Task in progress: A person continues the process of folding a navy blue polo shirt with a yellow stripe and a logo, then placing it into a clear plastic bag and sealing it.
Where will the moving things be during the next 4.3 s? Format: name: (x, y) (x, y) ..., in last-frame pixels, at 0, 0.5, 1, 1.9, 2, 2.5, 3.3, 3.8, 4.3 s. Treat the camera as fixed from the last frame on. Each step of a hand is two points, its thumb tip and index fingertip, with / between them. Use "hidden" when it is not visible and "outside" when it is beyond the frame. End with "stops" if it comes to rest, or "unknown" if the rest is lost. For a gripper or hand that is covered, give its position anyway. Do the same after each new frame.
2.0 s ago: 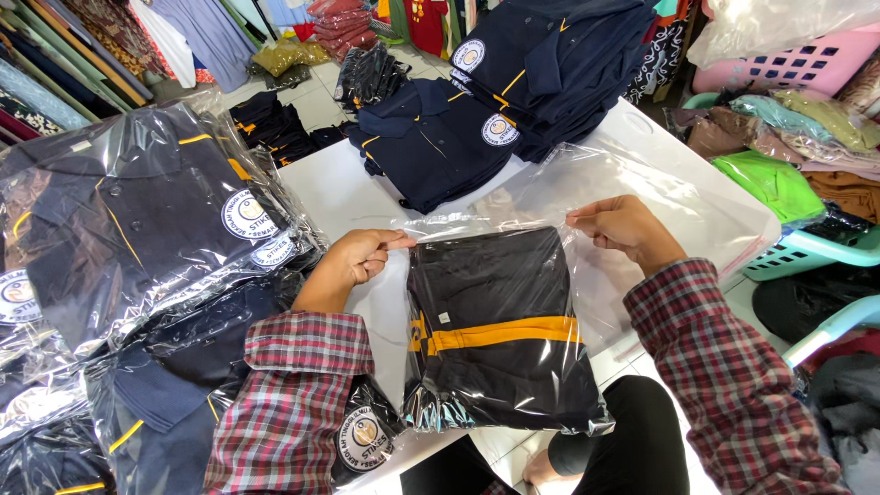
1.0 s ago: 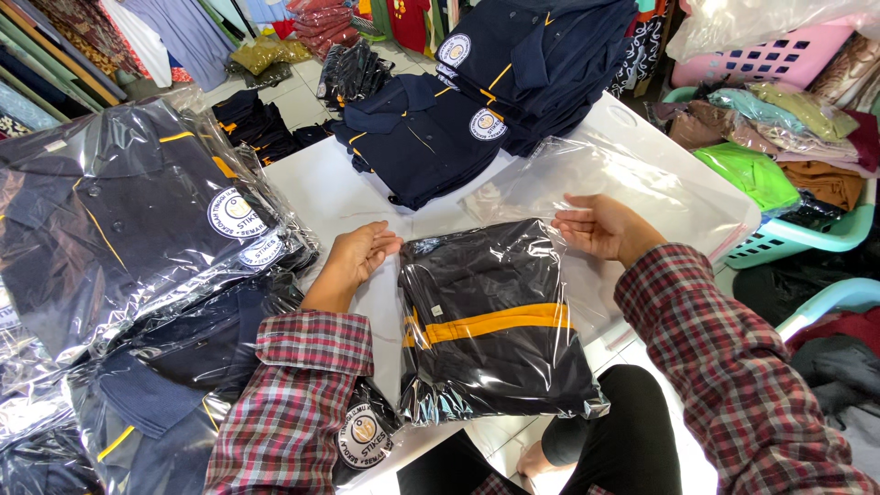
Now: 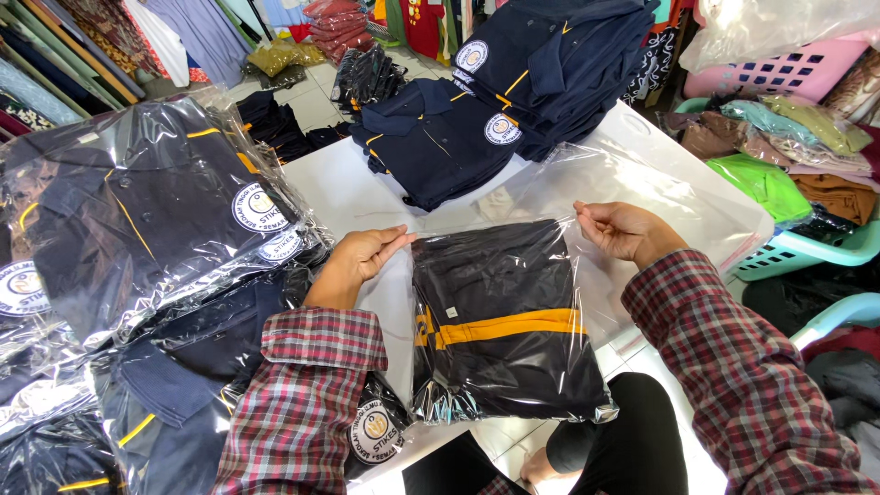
navy polo shirt in clear plastic bag: (503, 320) (498, 323) (500, 325) (508, 324) (507, 326) (507, 323) (507, 321) (507, 330) (492, 300)
left hand: (403, 228)/(405, 229) (409, 235)/(399, 232) (410, 258)/(386, 251) (489, 259)/(464, 236) (489, 259)/(464, 236) (492, 265)/(463, 235) (508, 440)/(469, 350) (451, 333)/(414, 315) (445, 316)/(398, 280)
right hand: (580, 209)/(576, 208) (577, 213)/(575, 202) (574, 238)/(573, 228) (512, 275)/(507, 244) (512, 274)/(508, 244) (509, 281)/(509, 245) (492, 401)/(476, 351) (565, 317)/(591, 286) (546, 291)/(541, 273)

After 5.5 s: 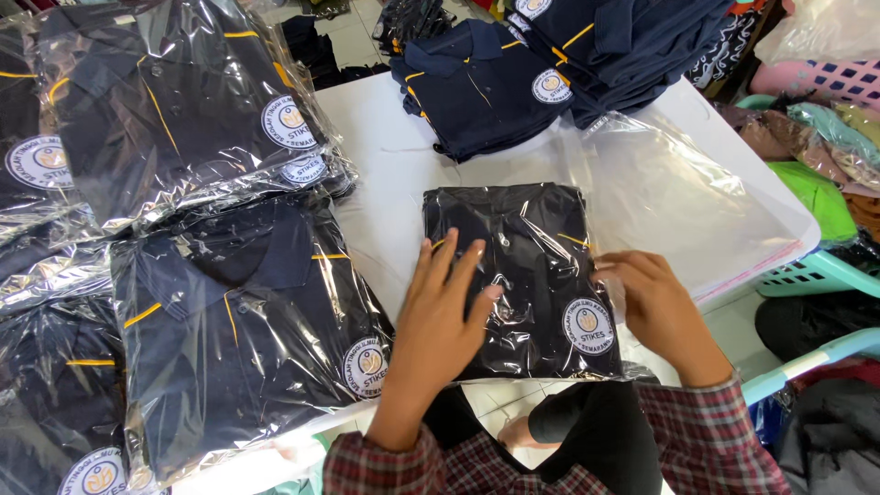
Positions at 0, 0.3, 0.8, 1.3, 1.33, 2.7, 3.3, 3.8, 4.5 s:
navy polo shirt in clear plastic bag: (516, 282) (507, 282) (518, 275) (504, 258) (497, 255) (281, 292) (265, 298) (226, 303) (226, 303)
left hand: (498, 290)/(481, 244) (521, 297)/(487, 245) (466, 276)/(426, 240) (439, 294)/(388, 250) (426, 298)/(373, 254) (164, 244)/(155, 220) (196, 299)/(126, 267) (547, 340)/(533, 300) (592, 240)/(587, 207)
right hand: (617, 283)/(594, 282) (547, 311)/(544, 262) (579, 297)/(600, 265) (541, 299)/(561, 257) (532, 299)/(554, 253) (220, 258)/(232, 218) (306, 331)/(269, 272) (593, 274)/(612, 250) (610, 201)/(621, 199)

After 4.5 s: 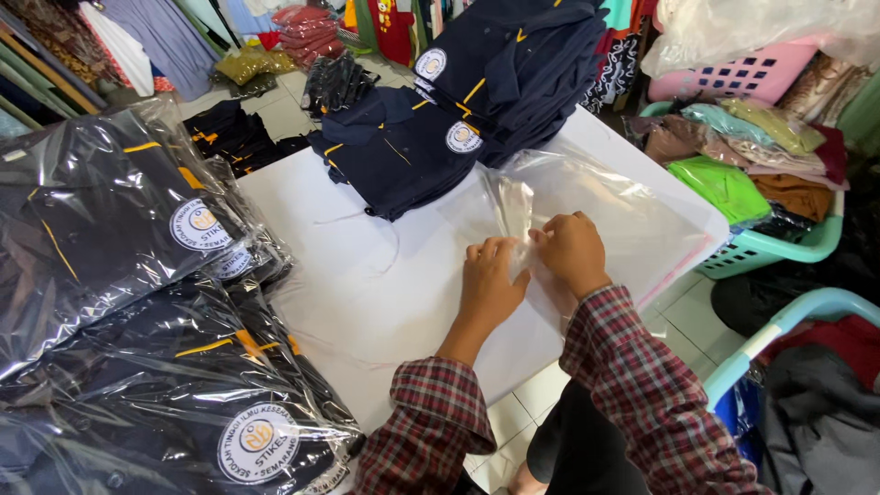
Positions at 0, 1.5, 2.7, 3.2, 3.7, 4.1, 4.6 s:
clear plastic bag: (591, 227) (535, 229) (469, 239) (467, 197) (475, 262) (480, 271) (440, 251)
left hand: (526, 277)/(515, 247) (493, 250)/(489, 233) (411, 220)/(409, 223) (403, 229)/(405, 229) (397, 232)/(406, 237) (429, 236)/(424, 233) (409, 230)/(414, 227)
right hand: (536, 235)/(546, 231) (574, 193)/(559, 173) unknown

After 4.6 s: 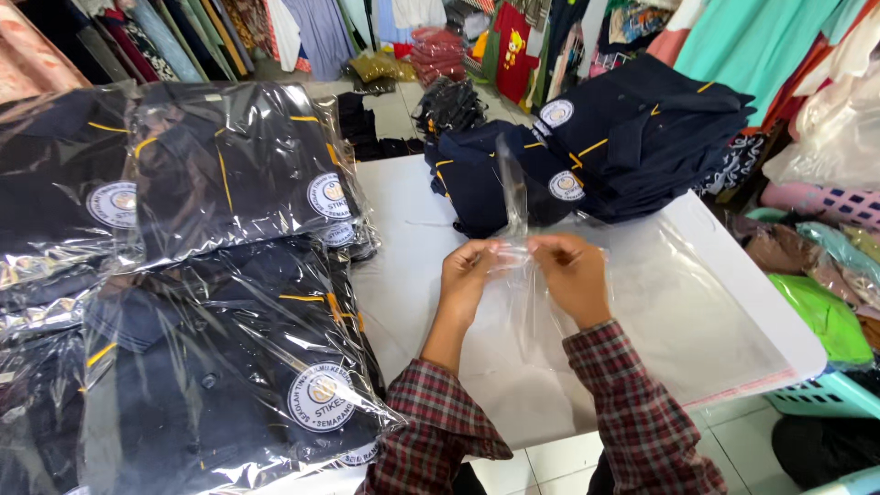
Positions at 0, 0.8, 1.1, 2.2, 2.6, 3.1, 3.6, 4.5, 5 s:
clear plastic bag: (525, 268) (523, 241) (514, 236) (470, 235) (464, 239) (422, 252) (442, 274) (455, 277) (490, 286)
left hand: (494, 243)/(499, 242) (481, 242)/(474, 242) (455, 236)/(430, 240) (426, 213)/(408, 205) (486, 227)/(404, 200) (366, 223)/(383, 194) (397, 221)/(409, 219) (479, 229)/(450, 225) (524, 277)/(473, 207)
right hand: (534, 245)/(531, 238) (510, 235)/(551, 230) (538, 215)/(556, 232) (495, 256)/(501, 274) (473, 277)/(479, 297) (474, 292)/(475, 299) (496, 361)/(471, 353) (537, 221)/(536, 221) (551, 210)/(563, 201)

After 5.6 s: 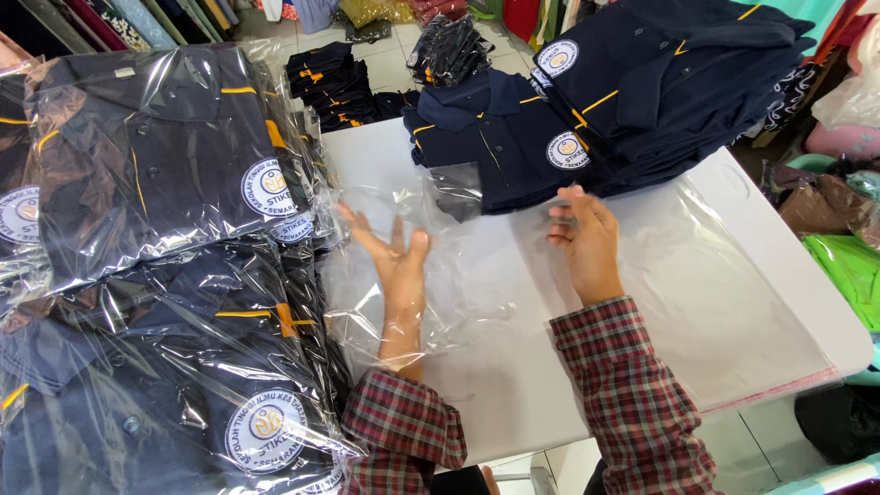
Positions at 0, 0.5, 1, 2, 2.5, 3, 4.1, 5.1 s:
clear plastic bag: (413, 275) (407, 287) (407, 285) (430, 311) (429, 311) (433, 316) (445, 323) (398, 313)
folded navy polo shirt with logo: (495, 144) (495, 144) (489, 136) (502, 123) (493, 129) (496, 127) (501, 137) (495, 113)
left hand: (436, 224)/(337, 208) (432, 245)/(392, 216) (431, 256)/(404, 235) (452, 316)/(442, 283) (455, 314)/(447, 285) (468, 320)/(453, 280) (480, 340)/(457, 287) (415, 290)/(371, 268)
right hand: (575, 191)/(559, 194) (554, 190)/(524, 206) (544, 162)/(528, 177) (537, 152)/(528, 142) (507, 171)/(517, 146) (510, 159)/(522, 169) (532, 192)/(532, 184) (497, 151)/(510, 146)

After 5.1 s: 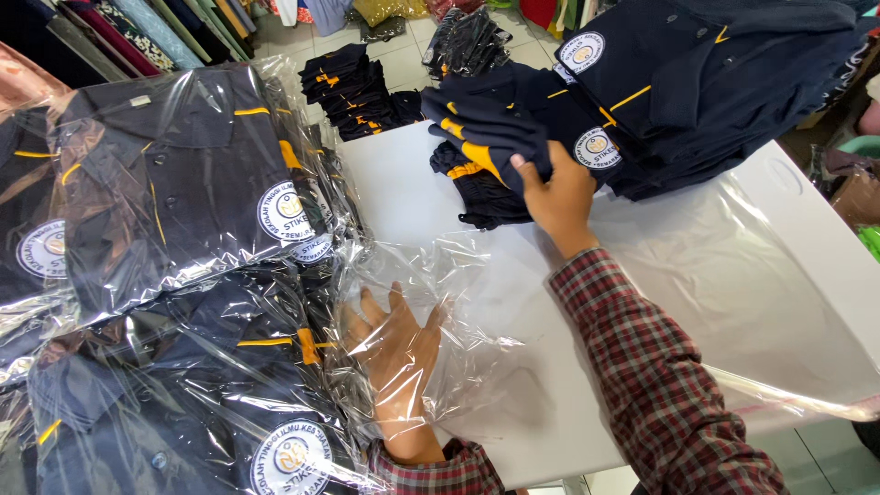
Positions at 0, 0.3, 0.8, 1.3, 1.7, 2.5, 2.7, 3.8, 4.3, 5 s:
clear plastic bag: (419, 337) (426, 352) (448, 358) (407, 291) stops
folded navy polo shirt with logo: (516, 121) (514, 117) (518, 100) (560, 92) (529, 106) (471, 147) (468, 164) (590, 127) (662, 257) (685, 332)
folded navy trousers with yellow stripe: (481, 190) (481, 190) (481, 190) (481, 190) (479, 191) (459, 236) (480, 239) (545, 265) (518, 274) (581, 373)
left hand: (436, 305)/(391, 285) (453, 340)/(440, 300) (491, 396)/(458, 347) unknown
right hand: (518, 157)/(532, 150) (533, 148)/(544, 147) (562, 120)/(567, 107) (602, 89)/(602, 72) (569, 93)/(575, 85) (454, 236)/(442, 200) (592, 92)/(580, 93) (672, 101)/(648, 110) (747, 243)/(726, 236) (582, 451)/(598, 362)

